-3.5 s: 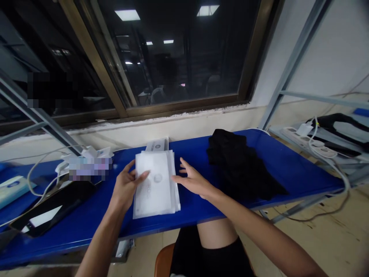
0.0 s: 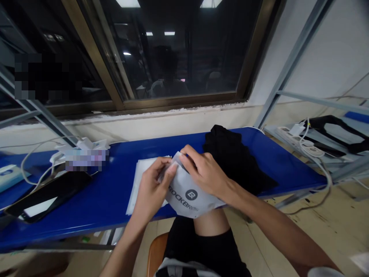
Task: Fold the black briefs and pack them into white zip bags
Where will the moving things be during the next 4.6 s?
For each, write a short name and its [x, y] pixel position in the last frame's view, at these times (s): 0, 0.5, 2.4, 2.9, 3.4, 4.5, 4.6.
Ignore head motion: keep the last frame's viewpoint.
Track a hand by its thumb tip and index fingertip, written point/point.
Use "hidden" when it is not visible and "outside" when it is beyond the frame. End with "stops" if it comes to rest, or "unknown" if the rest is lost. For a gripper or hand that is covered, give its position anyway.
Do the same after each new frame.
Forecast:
white ROCKBROS zip bag: [190, 192] [170, 175] [166, 227] [150, 200] [152, 185] [153, 167] [156, 172]
stack of white zip bags: [141, 183] [141, 183] [141, 183] [146, 189] [149, 193] [155, 169] [157, 173]
left hand: [179, 168]/[178, 166] [145, 146]/[144, 149] [151, 176]/[152, 181] [159, 158]/[161, 160] [146, 176]/[139, 167] [140, 167]/[138, 166] [141, 170]/[137, 162]
right hand: [181, 159]/[179, 161] [206, 180]/[201, 181] unknown

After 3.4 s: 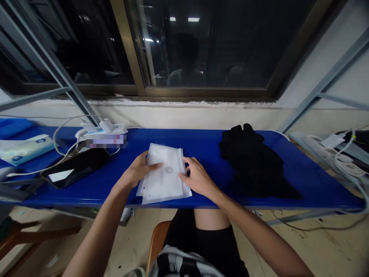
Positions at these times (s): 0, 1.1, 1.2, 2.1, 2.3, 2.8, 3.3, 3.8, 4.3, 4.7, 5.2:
white ROCKBROS zip bag: [165, 173] [170, 155] [171, 160] [173, 174] stops
stack of white zip bags: [163, 180] [172, 158] [172, 162] [174, 175] stops
left hand: [162, 163]/[155, 153] [157, 154]/[155, 152] [157, 156]/[153, 148] [159, 164]/[156, 163] [159, 165]/[157, 163] [197, 145]/[197, 147] [198, 151]/[197, 153] [189, 142]/[189, 144] stops
right hand: [181, 174]/[182, 159] [191, 159]/[188, 159] [190, 165]/[184, 155] [235, 164]/[235, 149] [233, 163]/[234, 149] [218, 143]/[216, 135] [212, 143]/[210, 146] [212, 142]/[211, 145] [216, 139]/[213, 142] [241, 141]/[240, 134] [247, 133]/[245, 133]

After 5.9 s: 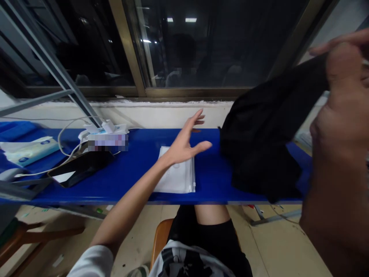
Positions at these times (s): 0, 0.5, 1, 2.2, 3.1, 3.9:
white ROCKBROS zip bag: [176, 174] [176, 174] [176, 174] [176, 174] [169, 168] [157, 163]
stack of white zip bags: [178, 175] [178, 175] [178, 175] [178, 175] [170, 169] [159, 165]
black briefs: [259, 157] [272, 155] [227, 115] [239, 127] [217, 157] [217, 157]
left hand: [214, 144]/[209, 112] [238, 123]/[270, 112] [231, 102]/[246, 46] [192, 116]/[197, 107] [162, 159]/[157, 147] [183, 163]/[194, 160]

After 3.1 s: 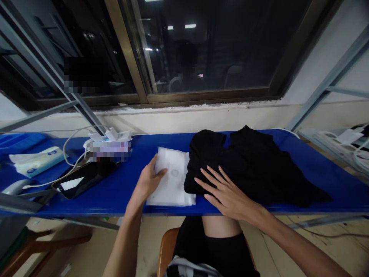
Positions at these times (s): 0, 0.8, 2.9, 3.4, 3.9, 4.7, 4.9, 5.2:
white ROCKBROS zip bag: [172, 177] [159, 175] hidden [167, 180] stops
stack of white zip bags: [173, 178] [161, 177] hidden [168, 182] stops
black briefs: [219, 165] [219, 165] [219, 165] [219, 183] [220, 173] [218, 174] stops
left hand: [164, 168]/[159, 156] [186, 173]/[198, 170] unknown
right hand: [207, 196]/[196, 180] [273, 172]/[259, 168] [253, 160]/[252, 149] [214, 147]/[217, 145] [216, 149]/[218, 145] [217, 146]/[224, 145] [217, 148]/[223, 145] [218, 150]/[221, 144]

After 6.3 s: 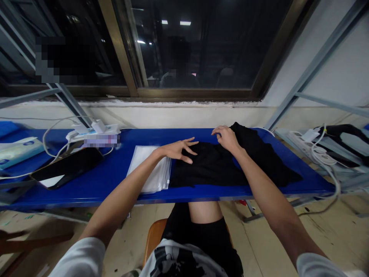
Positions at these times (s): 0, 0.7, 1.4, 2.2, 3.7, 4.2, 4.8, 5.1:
black briefs: [205, 165] [207, 164] [211, 164] [211, 166] [212, 173] [212, 174] [213, 164] [215, 163]
left hand: [192, 163]/[198, 157] [188, 148]/[190, 144] [187, 165]/[195, 164] [193, 176]/[199, 169] [189, 163]/[193, 160] [186, 158]/[188, 160] [202, 178]/[202, 163] [192, 149]/[194, 150]
right hand: [215, 136]/[209, 137] [214, 146]/[211, 142] [238, 160]/[231, 161] [228, 165]/[213, 157] [233, 167]/[230, 164] [236, 157]/[231, 158] [222, 181]/[217, 161] [232, 155]/[227, 151]

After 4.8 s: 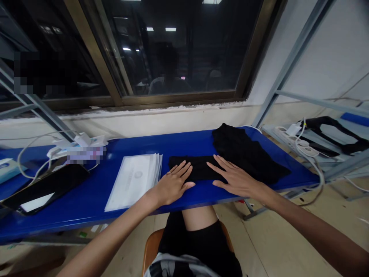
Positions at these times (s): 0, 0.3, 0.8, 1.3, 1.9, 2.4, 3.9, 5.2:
black briefs: [203, 169] [205, 168] [202, 173] [207, 147] [200, 171] [196, 164] [193, 170] [205, 176]
left hand: [193, 185]/[192, 168] [181, 156]/[184, 156] [180, 165]/[180, 163] [172, 145]/[177, 145] [183, 177]/[194, 169] [194, 178]/[192, 187] [174, 175]/[178, 174] [185, 180]/[187, 173]
right hand: [214, 186]/[208, 164] [221, 158]/[217, 154] [217, 165]/[217, 161] [226, 165]/[212, 163] [225, 195]/[214, 196] [185, 150]/[184, 151] [182, 179]/[175, 162] [196, 172]/[194, 167]

